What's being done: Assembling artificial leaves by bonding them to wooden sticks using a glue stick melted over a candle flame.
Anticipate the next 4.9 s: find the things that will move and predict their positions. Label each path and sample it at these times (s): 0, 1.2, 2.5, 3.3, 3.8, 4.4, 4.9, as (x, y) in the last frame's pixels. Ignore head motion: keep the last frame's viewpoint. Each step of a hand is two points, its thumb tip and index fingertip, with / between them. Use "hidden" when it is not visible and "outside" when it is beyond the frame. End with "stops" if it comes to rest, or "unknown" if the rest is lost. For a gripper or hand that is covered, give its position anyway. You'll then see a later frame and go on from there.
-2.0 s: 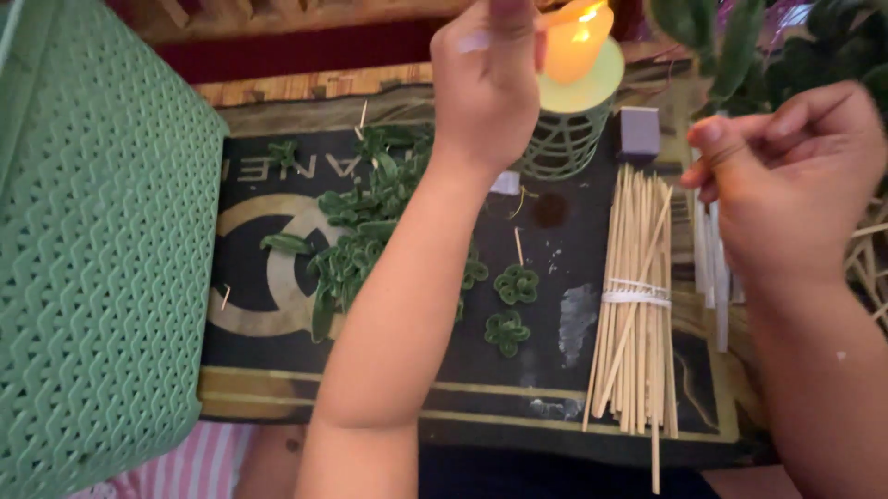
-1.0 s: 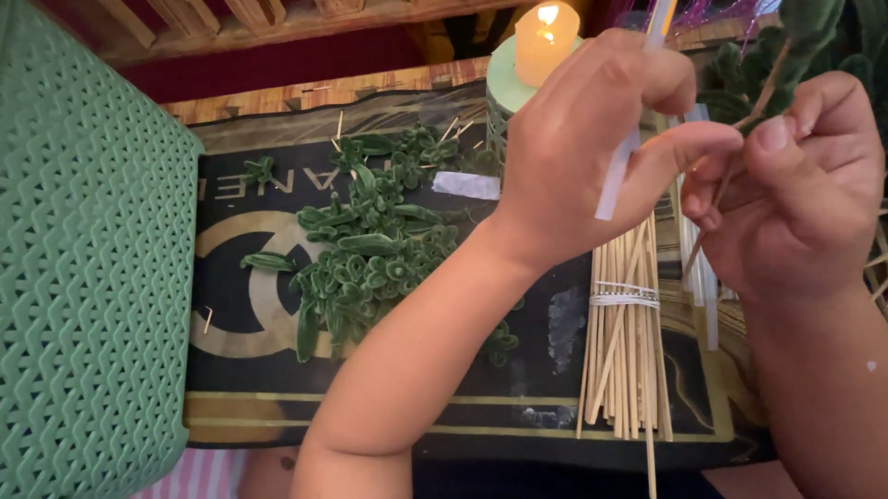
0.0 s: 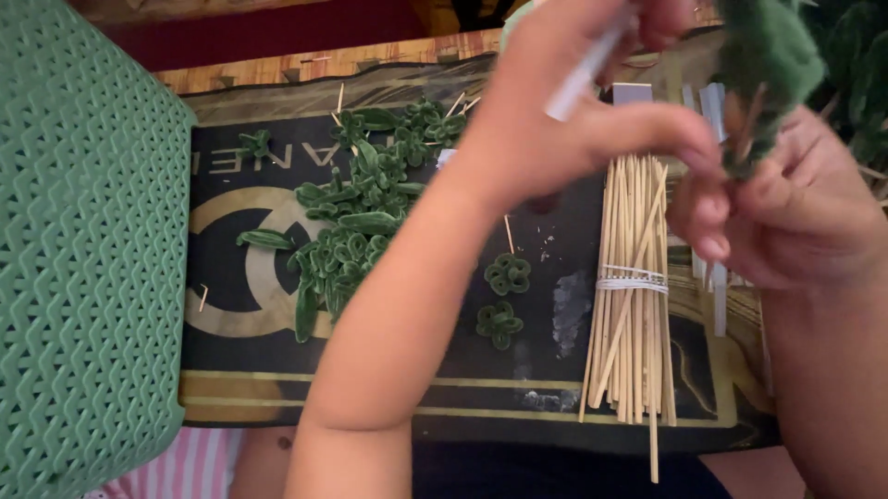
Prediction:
translucent glue stick: (594, 58) outside outside outside outside (671, 115) (667, 131)
wooden stick with green leaves: (749, 139) (732, 70) (718, 74) (716, 75) (716, 75) (735, 52) (725, 65)
left hand: (699, 149)/(673, 39) outside outside outside outside (700, 116)/(732, 94) (683, 116)/(687, 114)
right hand: (762, 191)/(753, 155) (747, 107)/(754, 98) (733, 112)/(740, 100) (733, 114)/(739, 100) (731, 115)/(740, 102) (742, 104)/(749, 89) (731, 113)/(741, 91)

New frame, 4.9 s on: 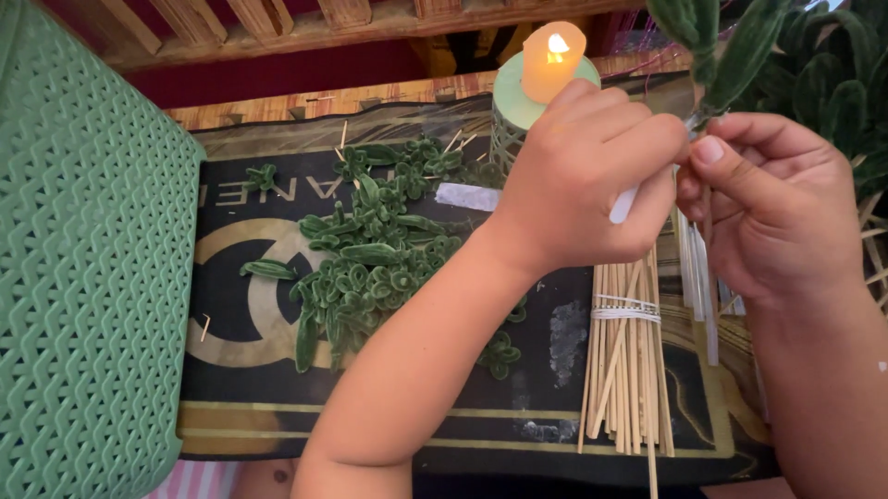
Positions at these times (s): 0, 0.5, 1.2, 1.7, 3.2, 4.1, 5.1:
translucent glue stick: (652, 173) (630, 185) (341, 160) (390, 189) (362, 185) (396, 215) (448, 222)
wooden stick with green leaves: (703, 111) (695, 125) (632, 188) (618, 192) (603, 190) (574, 200) (567, 217)
green pipe-cleaner leaf: (420, 225) (420, 225) (420, 225) (421, 219) (430, 170) (462, 205) (517, 223)
left hand: (666, 160)/(670, 159) (642, 169)/(651, 154) (382, 175)/(366, 166) (404, 217)/(401, 208) (433, 219)/(377, 196) (469, 241)/(421, 232) (511, 237)/(463, 232)
right hand: (711, 154)/(718, 135) (712, 158)/(736, 142) (655, 217)/(671, 195) (641, 223)/(650, 200) (625, 221)/(629, 199) (602, 232)/(600, 200) (596, 243)/(589, 218)

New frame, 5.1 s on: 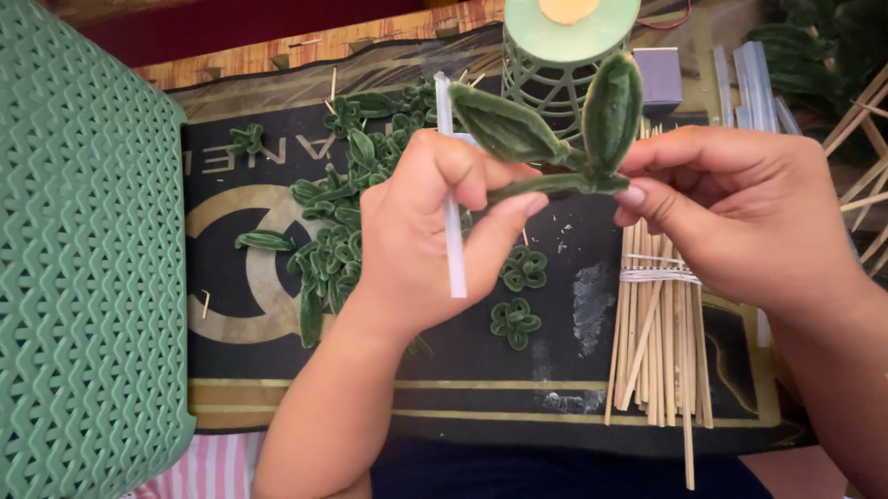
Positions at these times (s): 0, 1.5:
translucent glue stick: (451, 187) (462, 209)
wooden stick with green leaves: (597, 169) (623, 162)
green pipe-cleaner leaf: (538, 186) (559, 200)
left hand: (530, 200)/(469, 199) (569, 229)/(477, 220)
right hand: (633, 199)/(624, 169) (640, 179)/(663, 166)

